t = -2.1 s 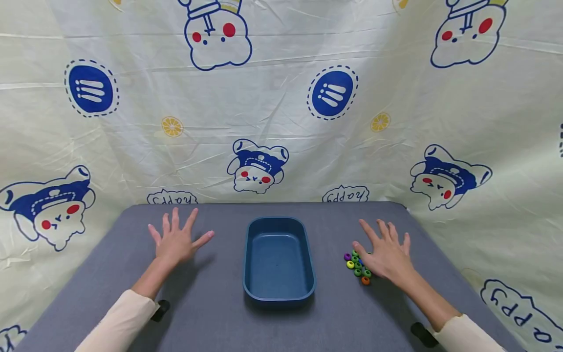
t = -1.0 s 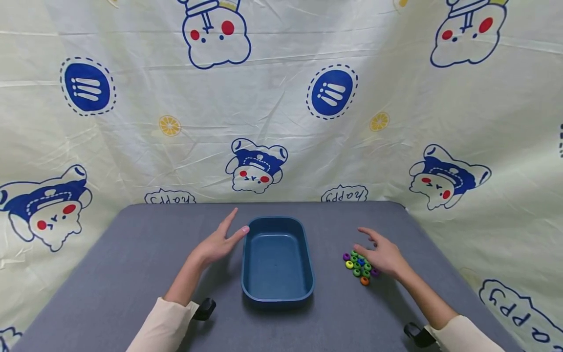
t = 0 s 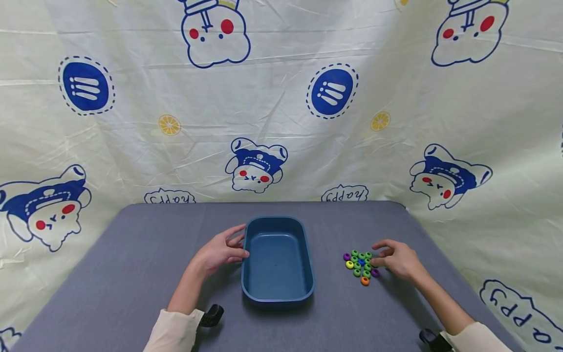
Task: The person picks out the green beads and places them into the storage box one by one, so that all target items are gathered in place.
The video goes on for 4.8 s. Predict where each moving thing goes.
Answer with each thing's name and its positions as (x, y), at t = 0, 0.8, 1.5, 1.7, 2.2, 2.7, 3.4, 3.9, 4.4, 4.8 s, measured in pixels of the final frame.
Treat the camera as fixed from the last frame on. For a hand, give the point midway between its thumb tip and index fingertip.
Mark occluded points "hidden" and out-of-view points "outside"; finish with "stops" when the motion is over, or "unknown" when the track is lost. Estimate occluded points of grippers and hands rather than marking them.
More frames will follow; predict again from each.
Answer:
green bead: (375, 263) (375, 262) (374, 262) (375, 262) (370, 253) (354, 242) (321, 229) (300, 227) (294, 228) (292, 230)
right hand: (380, 253) (381, 259) (382, 260) (382, 260) (378, 252) (361, 241) (329, 229) (309, 226) (302, 227) (301, 229)

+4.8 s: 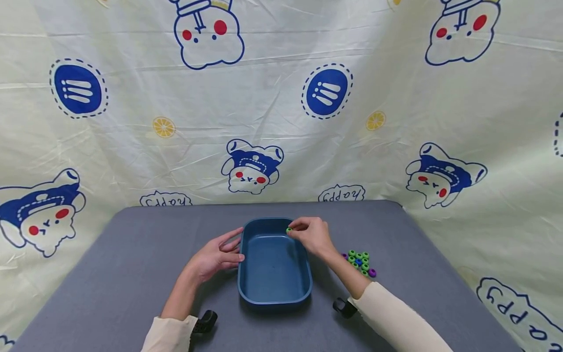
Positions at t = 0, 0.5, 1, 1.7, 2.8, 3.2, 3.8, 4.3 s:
green bead: (289, 231) (288, 232) (287, 234) (286, 234) (286, 234) (286, 243) stops

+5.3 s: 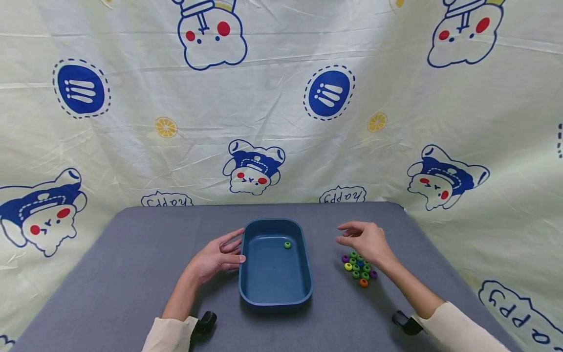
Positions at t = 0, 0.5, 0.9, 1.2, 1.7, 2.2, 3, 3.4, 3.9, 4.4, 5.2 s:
green bead: (367, 257) (367, 257) (367, 257) (367, 257) (367, 257) (367, 257) (368, 257) (370, 256) (362, 246) (341, 239) (307, 236)
right hand: (346, 233) (365, 241) (373, 247) (376, 253) (377, 256) (377, 257) (378, 259) (378, 257) (369, 249) (349, 239) (316, 236)

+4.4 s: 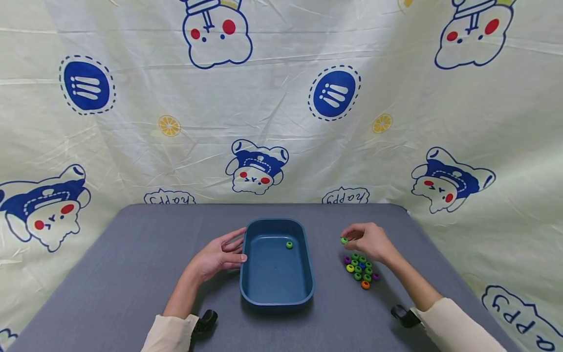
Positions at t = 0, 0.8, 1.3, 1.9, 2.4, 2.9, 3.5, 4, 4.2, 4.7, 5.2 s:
green bead: (344, 241) (309, 237) (292, 239) (290, 241) (290, 243) (291, 244) (291, 245) (291, 245) (291, 245) (287, 250) (287, 250)
right hand: (352, 241) (318, 237) (302, 239) (299, 241) stops

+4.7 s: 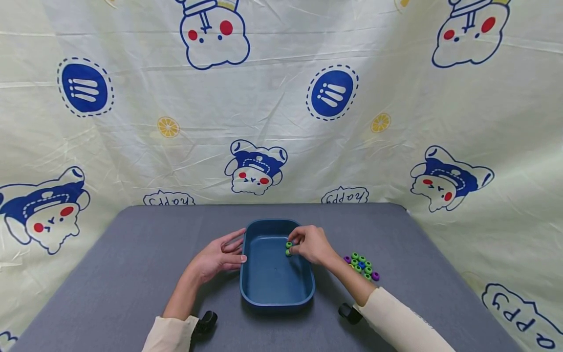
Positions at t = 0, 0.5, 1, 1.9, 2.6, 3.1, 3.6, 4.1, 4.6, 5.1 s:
right hand: (299, 244) (299, 244) (299, 243) (341, 238) (366, 251) (374, 258) stops

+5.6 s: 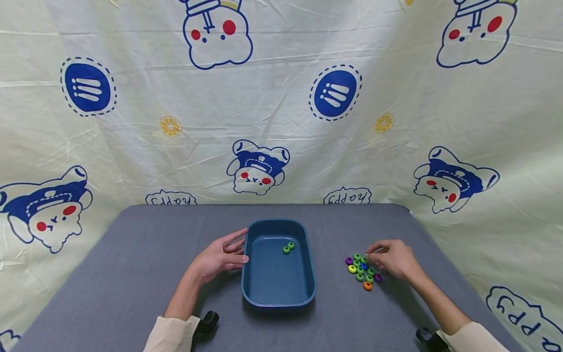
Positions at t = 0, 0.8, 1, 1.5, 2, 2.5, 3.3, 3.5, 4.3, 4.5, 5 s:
green bead: (366, 256) (343, 246) (335, 244) (318, 240) (305, 240) (296, 242) (293, 243) stops
right hand: (375, 254) (352, 244) (344, 242) (328, 237) (315, 238) (307, 240) (304, 242) stops

